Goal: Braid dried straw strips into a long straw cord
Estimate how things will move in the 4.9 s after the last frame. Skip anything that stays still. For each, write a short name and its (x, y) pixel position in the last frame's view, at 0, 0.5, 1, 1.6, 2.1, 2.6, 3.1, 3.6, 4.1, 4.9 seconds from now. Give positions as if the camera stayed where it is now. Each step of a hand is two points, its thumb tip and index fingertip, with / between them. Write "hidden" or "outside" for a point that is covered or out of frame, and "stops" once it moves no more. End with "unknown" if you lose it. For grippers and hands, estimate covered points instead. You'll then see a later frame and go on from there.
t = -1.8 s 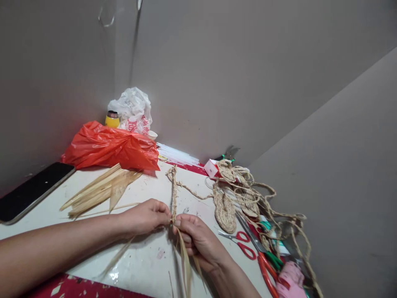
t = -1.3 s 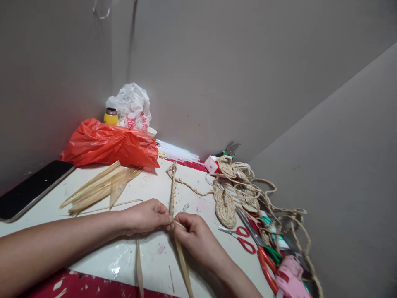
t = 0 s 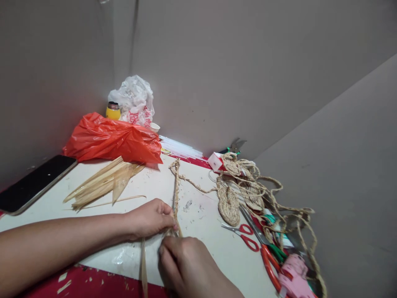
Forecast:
braided straw cord: (176, 199) (177, 198) (175, 200) (174, 200) (174, 200) (173, 200) (173, 202) (173, 206) (172, 198) (171, 214)
left hand: (179, 225)/(175, 231) (181, 221)/(175, 230) (169, 220)/(165, 231) (159, 277)/(157, 291) (172, 220)/(168, 232) (172, 221)/(167, 231) (172, 223)/(168, 231) (179, 229)/(170, 232) (173, 226)/(169, 234) unknown
right hand: (167, 253)/(171, 271) (175, 212)/(175, 231) (170, 215)/(174, 235) (171, 217)/(170, 229) (173, 219)/(171, 230) (170, 224)/(168, 237) (170, 226)/(170, 245) (179, 257)/(178, 271) (169, 216)/(174, 240) (166, 229)/(168, 239)

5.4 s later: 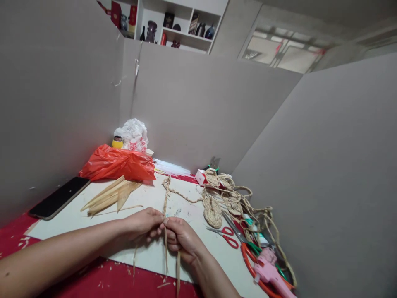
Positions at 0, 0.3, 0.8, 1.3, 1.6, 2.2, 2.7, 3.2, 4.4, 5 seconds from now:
braided straw cord: (165, 206) (165, 207) (165, 210) (164, 209) (163, 208) (163, 208) (163, 209) (164, 208) hidden (161, 189)
left hand: (167, 218)/(163, 229) (164, 223)/(164, 233) (165, 225)/(159, 231) (163, 225)/(159, 230) (165, 224)/(159, 229) (167, 224)/(163, 233) (159, 228)/(156, 236) (162, 253)/(160, 259) unknown
right hand: (163, 220)/(164, 229) (163, 223)/(165, 234) (166, 227)/(171, 238) (156, 241)/(155, 254) (170, 225)/(171, 237) (162, 220)/(165, 239) (162, 222)/(167, 236) (162, 222)/(162, 233) (143, 192)/(142, 196) (116, 186)/(116, 184)

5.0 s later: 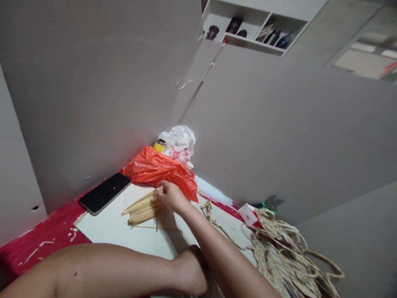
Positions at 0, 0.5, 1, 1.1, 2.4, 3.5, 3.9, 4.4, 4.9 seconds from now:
braided straw cord: (208, 215) (208, 214) (213, 233) (215, 240) (212, 236) (215, 245) (217, 245) (213, 245) (219, 250)
wide dried straw strip: (140, 201) (154, 198) outside outside outside outside (389, 253) (136, 197) (136, 197)
left hand: (215, 284)/(220, 285) (216, 278)/(220, 274) unknown
right hand: (157, 194)/(156, 190) (158, 178)/(159, 181) (239, 272)/(238, 274) outside outside outside outside/(381, 251) outside outside

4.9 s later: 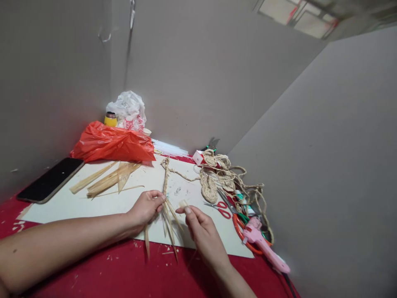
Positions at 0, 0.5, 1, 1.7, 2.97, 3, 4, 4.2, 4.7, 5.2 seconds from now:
left hand: (168, 195)/(164, 202) (169, 196)/(165, 203) (171, 196)/(169, 202) (172, 194)/(170, 208) (172, 204)/(170, 205) (173, 204)/(170, 204) (170, 202)/(169, 201) (167, 202)/(169, 203) (170, 216)/(174, 207) (171, 200)/(168, 210)
right hand: (185, 208)/(176, 211) (177, 197)/(173, 197) (175, 200)/(177, 204) (173, 198)/(179, 203) (168, 210)/(167, 220) (168, 210)/(168, 220) (169, 200)/(171, 211) (168, 201)/(170, 211) (167, 202)/(174, 213) (170, 201)/(170, 210)

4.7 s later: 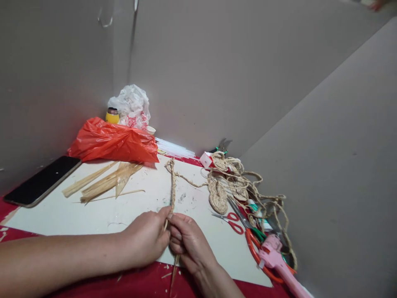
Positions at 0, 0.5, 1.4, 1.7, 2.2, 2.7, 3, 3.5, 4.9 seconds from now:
left hand: (170, 231)/(175, 218) (173, 211)/(168, 223) (170, 220)/(165, 228) (169, 220)/(164, 229) (176, 221)/(170, 225) (174, 223)/(169, 234) (164, 222)/(160, 232) (154, 279)/(158, 284) (170, 224)/(168, 233)
right hand: (167, 213)/(175, 227) (170, 213)/(170, 224) (172, 222)/(176, 236) (166, 223)/(165, 237) (170, 240)/(177, 257) (168, 216)/(174, 237) (166, 217)/(169, 236) (165, 219)/(163, 230) (170, 227)/(166, 235)

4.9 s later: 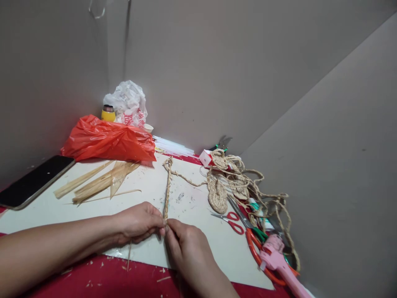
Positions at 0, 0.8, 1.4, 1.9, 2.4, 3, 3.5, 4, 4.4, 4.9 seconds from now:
wide dried straw strip: (81, 180) (81, 180) (81, 180) (81, 180) (89, 175) (142, 208) (163, 209) (162, 209) (164, 211) (156, 223)
right hand: (166, 229)/(162, 237) (168, 242)/(174, 262) (165, 218)/(169, 236) (165, 216)/(173, 233) unknown

